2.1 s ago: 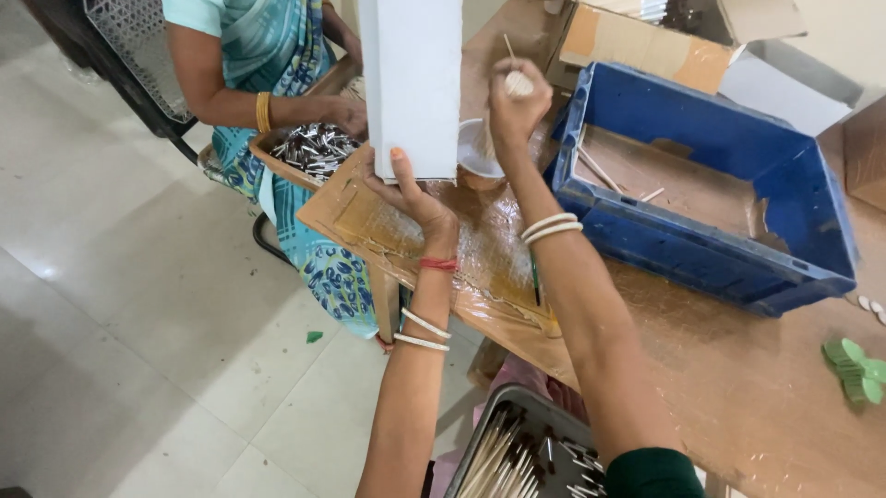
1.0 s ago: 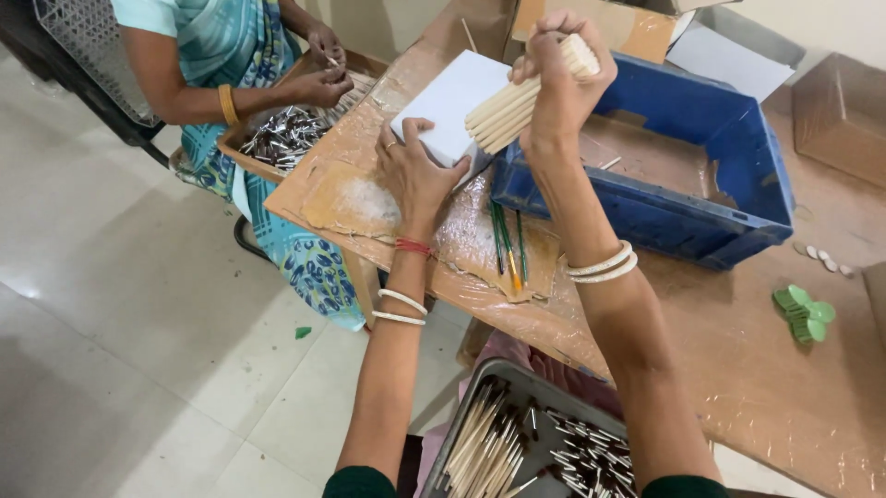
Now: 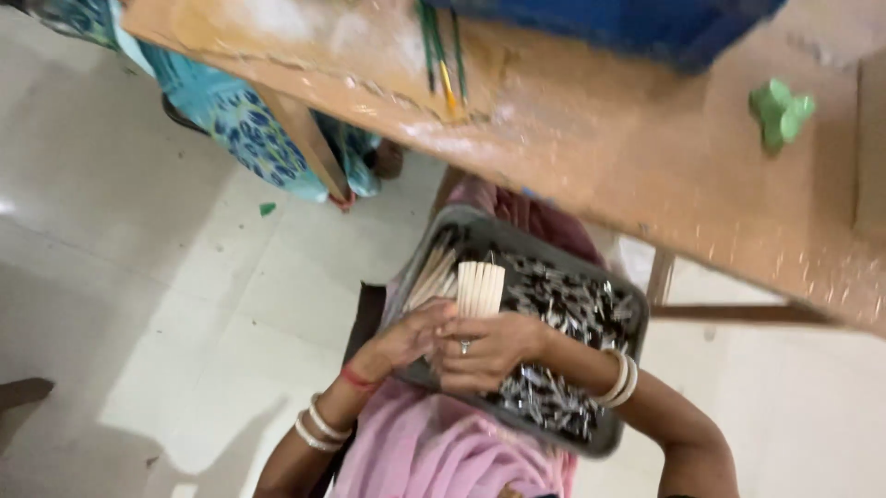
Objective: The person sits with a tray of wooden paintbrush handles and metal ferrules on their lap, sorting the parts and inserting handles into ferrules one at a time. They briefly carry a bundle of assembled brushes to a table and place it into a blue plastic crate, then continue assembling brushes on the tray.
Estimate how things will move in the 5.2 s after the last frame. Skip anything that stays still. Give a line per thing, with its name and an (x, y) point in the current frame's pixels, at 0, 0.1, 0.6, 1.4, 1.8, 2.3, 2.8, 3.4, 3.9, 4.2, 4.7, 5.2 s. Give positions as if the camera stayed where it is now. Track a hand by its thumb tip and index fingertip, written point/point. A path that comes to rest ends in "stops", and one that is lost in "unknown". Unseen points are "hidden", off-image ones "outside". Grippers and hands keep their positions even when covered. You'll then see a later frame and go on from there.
bundle of wooden brush handles: (478, 302) (484, 300) (482, 306) (438, 276) (428, 278) (430, 283) (429, 284) (432, 277) (437, 283) (441, 287) (441, 294) (445, 296)
left hand: (442, 299)/(455, 306) (463, 314)/(474, 315) (471, 317)/(473, 332) (459, 284)/(462, 282) (446, 287)/(449, 285) (447, 288)/(453, 284) (449, 290)/(453, 286) (452, 287)/(457, 284) (456, 293)/(460, 290) (461, 298)/(465, 296) (462, 305)/(462, 302) (467, 308)/(464, 300)
right hand: (447, 366)/(448, 360) (458, 370)/(458, 365) (470, 360)/(451, 360) (510, 343)/(508, 326) (491, 323)/(486, 308) (469, 290)/(455, 276) (498, 260)/(498, 241) (531, 383)/(533, 363) (522, 389)/(516, 381) (591, 338)/(601, 329) (552, 267)/(547, 260) (568, 291)/(559, 278)

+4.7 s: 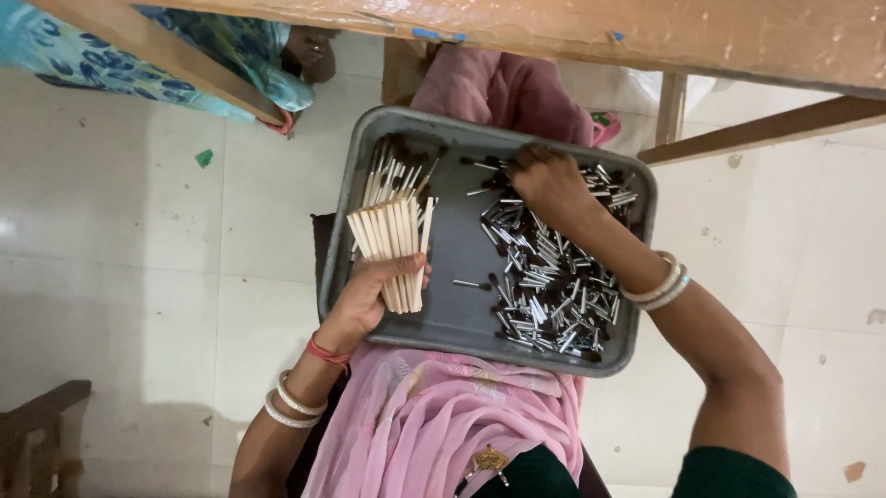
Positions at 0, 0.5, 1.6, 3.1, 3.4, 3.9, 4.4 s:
bundle of wooden brush handles: (393, 252) (393, 258) (405, 269) (398, 247) (435, 250) (457, 282) (450, 289)
metal ferrule with bristles: hidden hidden hidden hidden hidden (570, 250) (552, 255)
left hand: (419, 261)/(422, 253) (420, 268)/(420, 255) (434, 283)/(435, 277) (392, 267)/(393, 236) (462, 274)/(451, 270) (483, 305)/(483, 290) (468, 315)/(477, 302)
right hand: (524, 179)/(517, 170) (538, 218)/(523, 205) (514, 224)/(513, 210) (530, 239)/(535, 231) (547, 248)/(549, 232) (572, 249)/(565, 247) (552, 256)/(547, 249)

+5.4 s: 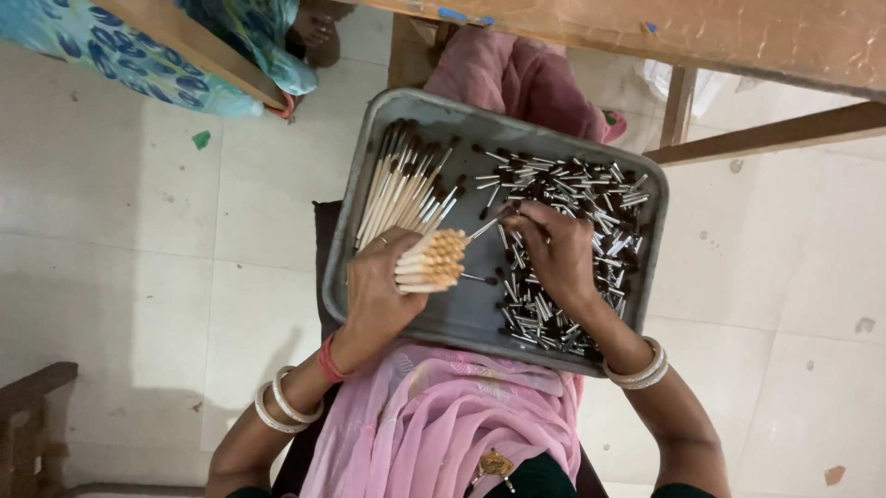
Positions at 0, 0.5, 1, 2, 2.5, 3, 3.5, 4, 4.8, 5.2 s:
bundle of wooden brush handles: (429, 263) (437, 266) (447, 263) (459, 273) (448, 279) (449, 281) (457, 268) (405, 249) (426, 272) (434, 278)
metal ferrule with bristles: hidden (525, 221) (519, 240) hidden hidden hidden hidden hidden hidden hidden
metal ferrule with bristles: hidden hidden hidden hidden (552, 247) (551, 251) (548, 248) (459, 195) hidden hidden
left hand: (431, 277)/(426, 240) (466, 293)/(459, 259) (474, 303)/(470, 276) (480, 303)/(474, 280) (475, 303)/(474, 275) (470, 308)/(472, 284) (476, 307)/(476, 279) (409, 266)/(405, 232) (452, 289)/(451, 283) (456, 295)/(458, 287)
right hand: (515, 220)/(505, 213) (523, 224)/(518, 213) (514, 244)/(512, 234) (569, 252)/(565, 242) (563, 237)/(549, 236) (559, 242)/(545, 242) (544, 240)/(534, 240) (461, 236)/(471, 205) (536, 236)/(528, 234) (537, 229)/(525, 236)

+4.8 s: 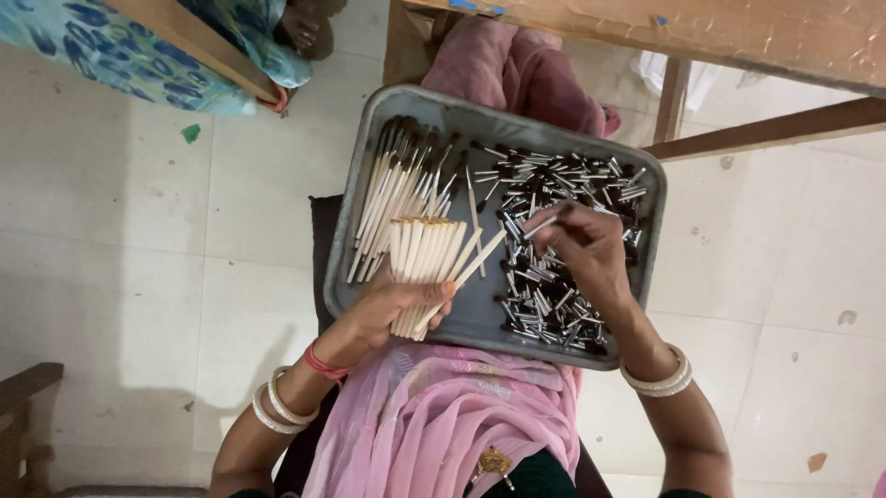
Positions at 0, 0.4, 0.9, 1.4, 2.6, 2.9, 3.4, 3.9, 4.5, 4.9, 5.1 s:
bundle of wooden brush handles: (424, 270) (431, 276) (443, 261) (418, 242) (444, 278) (443, 279) (443, 272) (436, 272) (440, 272) (451, 262) (456, 256)
metal ferrule with bristles: (545, 223) (533, 226) (518, 224) (464, 190) hidden hidden hidden hidden hidden hidden hidden
metal ferrule with bristles: hidden hidden hidden hidden (542, 257) (542, 258) (534, 260) (483, 238) hidden hidden hidden
left hand: (450, 287)/(449, 281) (454, 293)/(456, 285) (461, 293)/(457, 283) (419, 257)/(415, 231) (465, 297)/(470, 293) (466, 298)/(470, 289) (473, 298)/(468, 286) (430, 285)/(432, 252) (463, 296)/(461, 275) (484, 285)/(472, 266) (482, 288)/(471, 260)
right hand: (535, 234)/(526, 232) (536, 227)/(523, 234) (519, 229)/(505, 233) (520, 233)/(526, 226) (546, 251)/(542, 245) (543, 253)/(541, 246) (533, 252)/(530, 249) (527, 228)/(526, 212) (567, 237)/(549, 232) (547, 249)/(551, 238) (553, 257)/(554, 239)

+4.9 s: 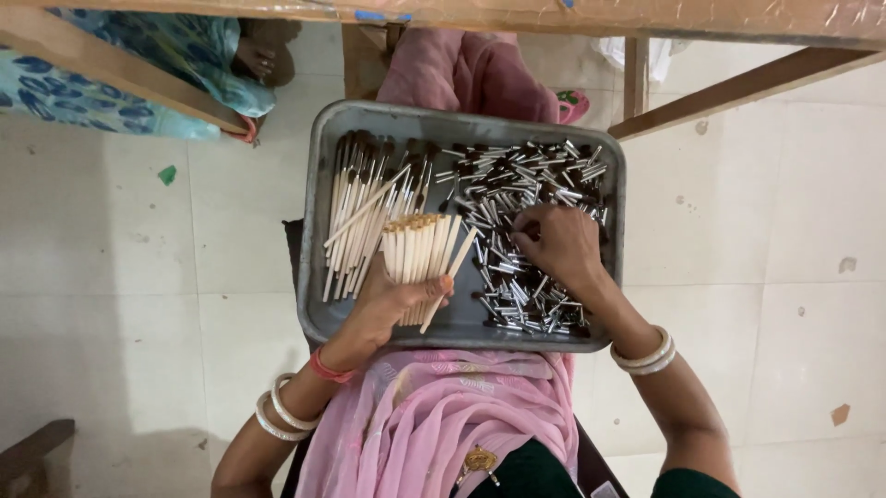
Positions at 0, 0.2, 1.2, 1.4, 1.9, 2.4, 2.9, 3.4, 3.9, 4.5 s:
bundle of wooden brush handles: (417, 263) (422, 256) (434, 275) (436, 287) (405, 279) (410, 285) (383, 262) (406, 273) stops
metal ferrule with bristles: hidden hidden (502, 258) (486, 243) hidden hidden hidden hidden hidden hidden
metal ferrule with bristles: hidden hidden hidden hidden (506, 238) (505, 244) (425, 210) hidden hidden hidden
metal ferrule with bristles: hidden hidden hidden hidden hidden hidden hidden (472, 221) (483, 248) (487, 251)
left hand: (450, 281)/(440, 265) (451, 284)/(439, 259) (454, 306)/(449, 287) (423, 298)/(426, 269) (440, 304)/(435, 290) (439, 303)/(440, 294) (376, 281)/(368, 244) (434, 292)/(428, 285) (437, 298)/(434, 288) (431, 293)/(434, 286)
right hand: (515, 238)/(518, 226) (521, 245)/(520, 227) (511, 245)/(516, 238) (492, 247)/(491, 230) (516, 223)/(519, 217) (511, 233)/(517, 226) (457, 242)/(453, 220) (480, 236)/(474, 220) (497, 236)/(494, 226) (494, 243)/(494, 235)

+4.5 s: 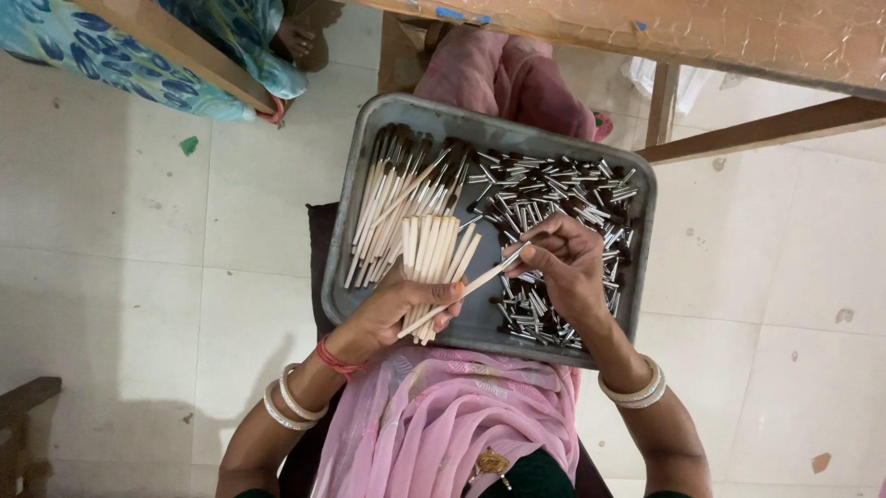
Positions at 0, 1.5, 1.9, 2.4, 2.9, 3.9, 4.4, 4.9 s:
bundle of wooden brush handles: (433, 271) (443, 259) (442, 289) (441, 287) (450, 290) (437, 288) (452, 300) (412, 247)
metal ferrule with bristles: hidden (573, 217) (539, 251) (540, 256) (514, 242) hidden hidden hidden
metal ferrule with bristles: hidden hidden hidden hidden hidden (530, 249) (505, 246) (486, 237)
left hand: (460, 288)/(461, 282) (467, 287)/(466, 275) (471, 308)/(478, 296) (466, 305)/(472, 306) (441, 300)/(452, 268) (462, 311)/(465, 290) (453, 303)/(452, 276) (437, 265)/(441, 246)
right hand: (526, 246)/(526, 239) (576, 216)/(573, 212) (553, 242)/(550, 234) (551, 249)/(554, 239) (494, 269)/(495, 265) (537, 246)/(531, 233) (512, 239)/(510, 232) (523, 279)/(528, 267)

